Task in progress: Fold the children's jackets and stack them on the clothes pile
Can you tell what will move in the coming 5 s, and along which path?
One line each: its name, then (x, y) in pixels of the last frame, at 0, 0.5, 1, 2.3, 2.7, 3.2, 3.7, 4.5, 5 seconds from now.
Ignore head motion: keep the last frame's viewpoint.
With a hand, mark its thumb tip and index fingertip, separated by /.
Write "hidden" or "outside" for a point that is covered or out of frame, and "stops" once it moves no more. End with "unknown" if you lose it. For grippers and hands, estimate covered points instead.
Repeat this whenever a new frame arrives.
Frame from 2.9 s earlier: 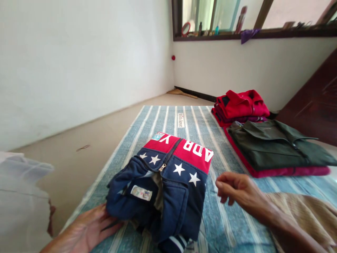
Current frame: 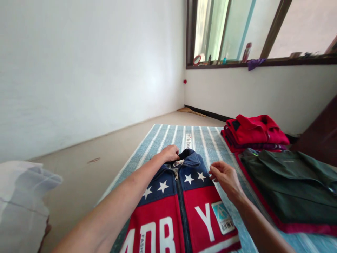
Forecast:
navy and red jacket with white stars: (180, 207) (180, 201) (179, 200) (180, 202) stops
left hand: (179, 159)/(178, 159) (177, 162)/(178, 161) (177, 158)/(178, 159) (183, 158)/(180, 160) (168, 161)/(170, 157) (165, 164)/(167, 162) (163, 161)/(166, 160) (163, 161)/(167, 160) (181, 161)/(184, 157)
right hand: (209, 166)/(210, 168) (200, 164)/(195, 156) (200, 155)/(197, 153) (194, 158)/(196, 159) (194, 150)/(193, 147) (186, 159)/(182, 154) (184, 156)/(186, 155) stops

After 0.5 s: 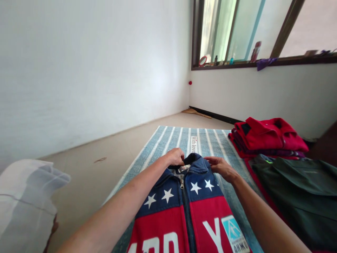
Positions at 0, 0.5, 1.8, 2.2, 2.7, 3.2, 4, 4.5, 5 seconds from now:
left hand: (182, 166)/(183, 165) (182, 162)/(184, 163) (189, 162)/(186, 164) (173, 165)/(176, 161) (170, 168)/(172, 166) (168, 165)/(171, 163) (168, 165)/(172, 164) (187, 165)/(190, 161) (187, 164)/(187, 165)
right hand: (208, 170)/(202, 161) (207, 160)/(204, 158) (201, 163)/(203, 164) (201, 155)/(200, 152) (192, 163)/(187, 158) (190, 160)/(192, 159) (190, 160)/(191, 158) (189, 159)/(191, 157) (190, 150)/(197, 158)

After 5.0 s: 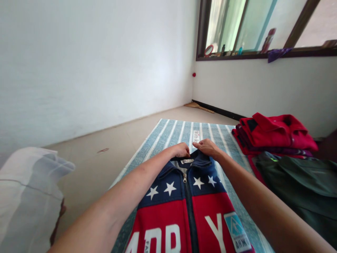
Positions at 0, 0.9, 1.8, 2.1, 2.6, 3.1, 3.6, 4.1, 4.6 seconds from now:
left hand: (189, 158)/(189, 159) (182, 164)/(183, 158) (156, 166)/(154, 164) (156, 168)/(156, 162) (159, 167)/(158, 163) (160, 164)/(160, 158) (160, 164)/(161, 157) (158, 162)/(157, 156) (154, 162)/(157, 160)
right hand: (193, 144)/(199, 152) (193, 178)/(195, 164) unknown

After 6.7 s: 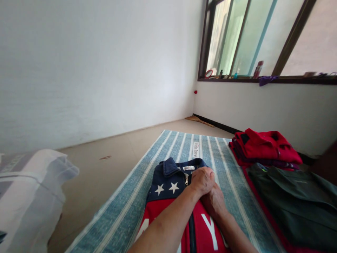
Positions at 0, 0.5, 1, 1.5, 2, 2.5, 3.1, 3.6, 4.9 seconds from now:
navy and red jacket with white stars: (187, 207) (182, 201) (188, 206) (189, 210) (188, 210) (187, 202) (187, 206) (189, 210) (237, 186)
left hand: (213, 173)/(212, 178) (212, 184)/(213, 184) (212, 184)/(217, 180) (214, 186)/(216, 185) (214, 184)/(217, 178) (216, 178)/(213, 180) (183, 169)/(184, 165) (156, 187)/(154, 194) (195, 160)/(191, 157)
right hand: (202, 187)/(198, 181) (216, 163)/(211, 164) (178, 166)/(175, 161) (176, 163)/(177, 162) (175, 159)/(178, 159) (208, 177)/(206, 175) (215, 192)/(212, 189) (214, 195)/(218, 190) (272, 164)/(266, 160)

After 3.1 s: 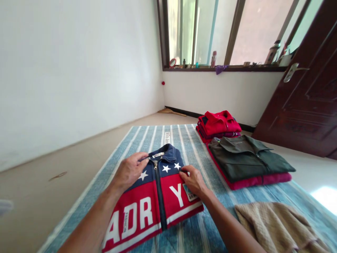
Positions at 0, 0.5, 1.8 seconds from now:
navy and red jacket with white stars: (157, 191) (160, 194) (191, 160)
left hand: (148, 161)/(149, 157) (123, 187)/(122, 194) (155, 149)/(151, 147)
right hand: (181, 172)/(180, 170) (181, 175)/(186, 170) (213, 137)/(211, 135)

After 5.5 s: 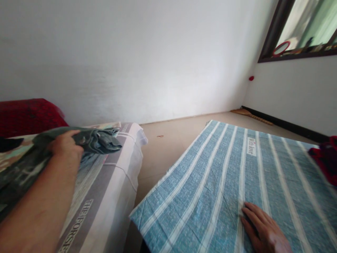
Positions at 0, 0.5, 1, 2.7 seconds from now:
gray-green denim garment: hidden (265, 191) (265, 204) (269, 197)
right hand: (242, 222)/(240, 210) (306, 214)/(279, 205) (302, 208)/(281, 202) (311, 178)/(296, 176)

